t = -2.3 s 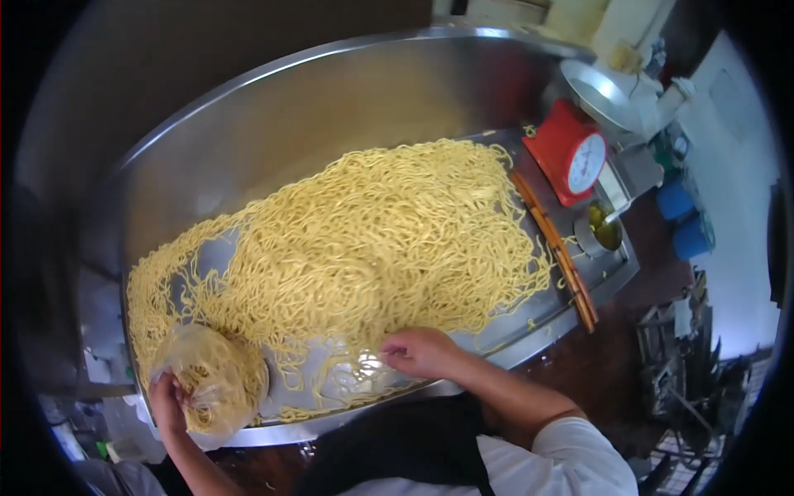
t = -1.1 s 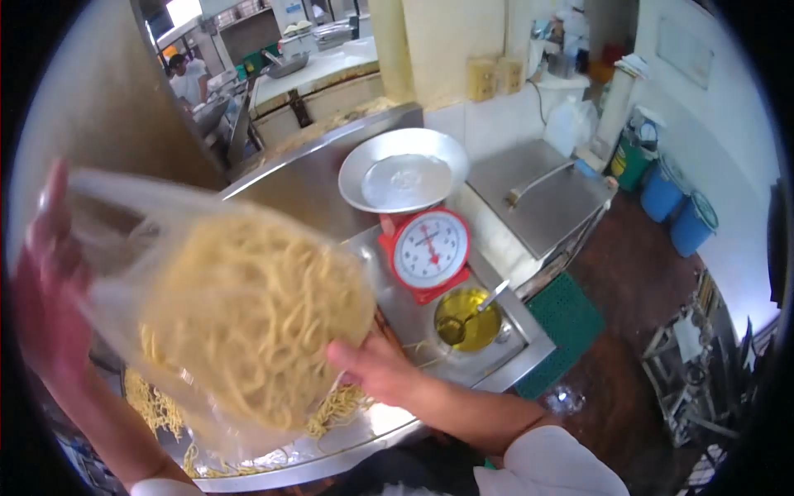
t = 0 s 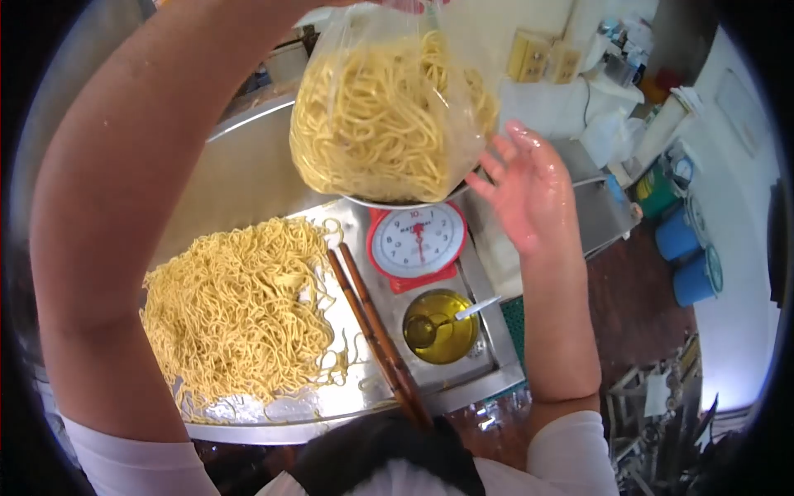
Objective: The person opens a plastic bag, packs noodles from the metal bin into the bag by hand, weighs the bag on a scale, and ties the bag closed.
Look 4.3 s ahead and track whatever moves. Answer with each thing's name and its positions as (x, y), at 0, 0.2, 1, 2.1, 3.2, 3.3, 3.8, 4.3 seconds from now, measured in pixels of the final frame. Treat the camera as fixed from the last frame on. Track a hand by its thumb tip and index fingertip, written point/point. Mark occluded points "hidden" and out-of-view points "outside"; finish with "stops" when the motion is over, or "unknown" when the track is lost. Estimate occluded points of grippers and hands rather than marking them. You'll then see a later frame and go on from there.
handful of yellow noodle strands: hidden hidden (414, 42) hidden outside (239, 6) (101, 185) (144, 305)

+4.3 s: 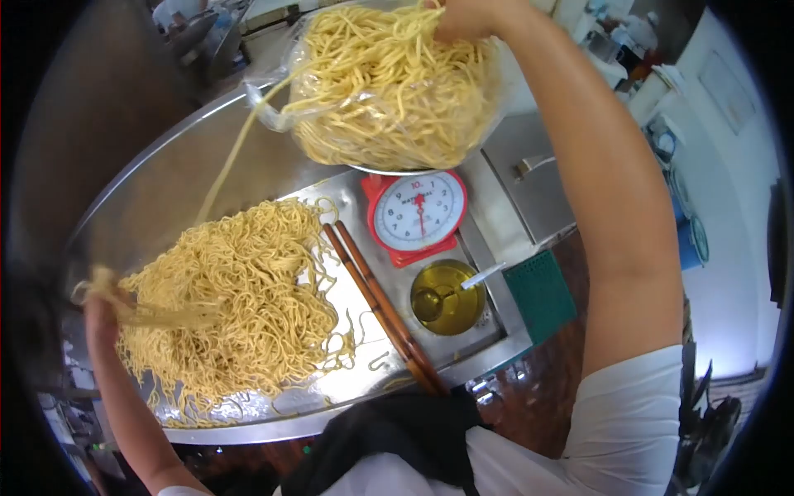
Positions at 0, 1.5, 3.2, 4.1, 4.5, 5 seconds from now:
left hand: (112, 290)/(116, 287) outside unknown

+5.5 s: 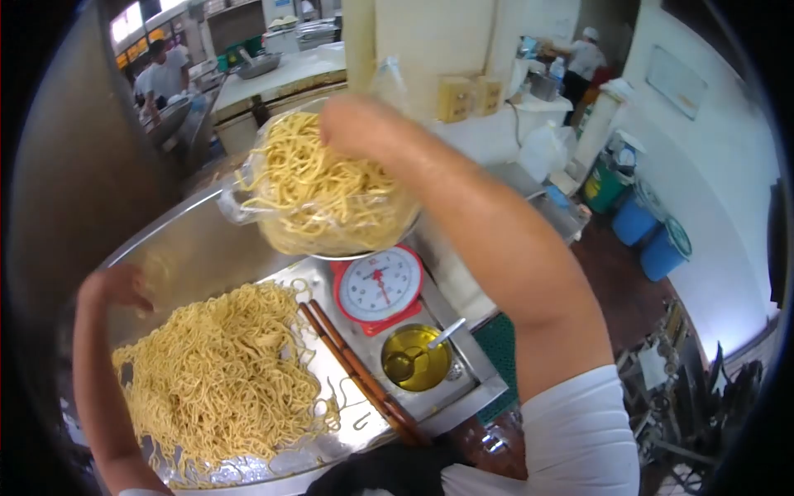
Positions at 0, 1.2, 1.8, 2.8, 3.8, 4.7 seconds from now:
clear plastic bag of yellow noodles: (329, 186) (320, 190) (328, 186) (169, 307) (271, 430) (282, 427)
left hand: (148, 285)/(141, 266) (51, 97)/(62, 96) (173, 230)/(192, 248) unknown
right hand: (336, 135)/(331, 132) (310, 105)/(324, 106) (352, 76)/(376, 56) unknown

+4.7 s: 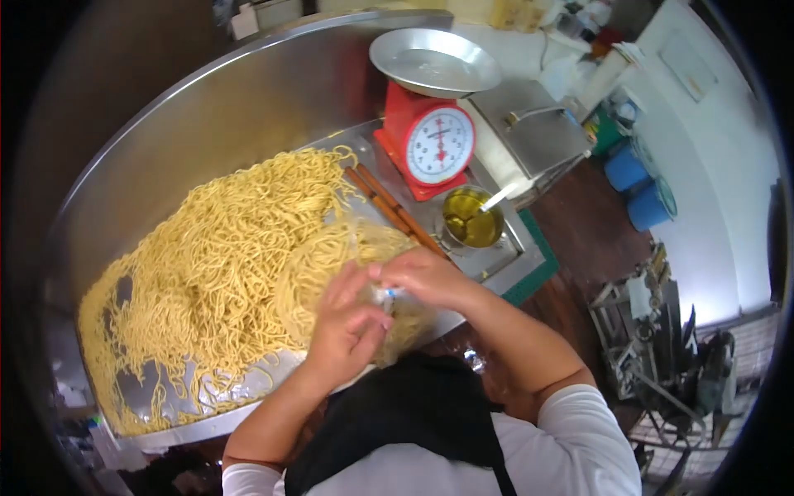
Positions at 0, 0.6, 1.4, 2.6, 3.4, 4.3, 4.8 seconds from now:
left hand: (381, 328)/(382, 324) (295, 315)/(306, 289) (395, 292)/(397, 253) (384, 291)/(388, 269) (380, 295)/(382, 278) (380, 289)/(379, 269) (379, 297)/(380, 285)
right hand: (373, 277)/(383, 292) (405, 300)/(425, 307) (401, 272)/(403, 272) (389, 280)/(387, 270) (392, 279)/(388, 284) (387, 298)/(378, 285) (393, 282)/(384, 289)

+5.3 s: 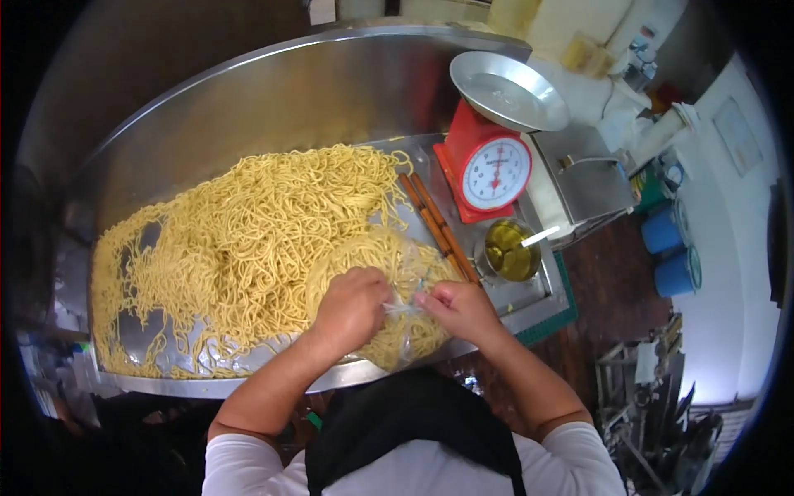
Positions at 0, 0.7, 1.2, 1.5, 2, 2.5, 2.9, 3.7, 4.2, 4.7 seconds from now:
clear plastic bag of yellow noodles: (378, 295) (381, 295) (379, 296) (379, 295) (381, 294) (381, 291) (378, 301) (532, 472) outside outside
left hand: (379, 307)/(385, 299) (414, 307)/(418, 267) (415, 308)/(419, 296) (407, 316)/(404, 307) (410, 318)/(401, 317) (351, 311)/(348, 319) (320, 339)/(358, 358) (452, 445)/(473, 421) (570, 486)/(553, 487) (615, 484)/outside
right hand: (423, 303)/(436, 310) (416, 309)/(417, 296) (425, 292)/(423, 293) (421, 314)/(417, 316) (415, 314)/(414, 310) (418, 311)/(424, 298) (396, 327)/(400, 311) outside/(469, 491) outside outside

